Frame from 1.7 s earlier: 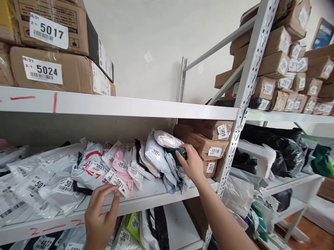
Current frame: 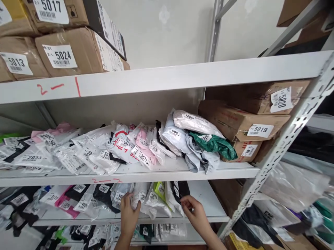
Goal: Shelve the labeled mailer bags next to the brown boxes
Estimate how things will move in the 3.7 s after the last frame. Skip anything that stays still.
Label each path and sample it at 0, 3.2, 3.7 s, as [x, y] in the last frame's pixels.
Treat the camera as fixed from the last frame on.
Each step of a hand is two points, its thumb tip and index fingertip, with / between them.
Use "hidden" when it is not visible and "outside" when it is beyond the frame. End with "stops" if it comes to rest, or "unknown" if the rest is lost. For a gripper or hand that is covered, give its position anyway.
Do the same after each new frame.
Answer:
left hand: [135, 198]/[133, 194] outside/[165, 248] outside
right hand: [182, 203]/[180, 204] outside unknown

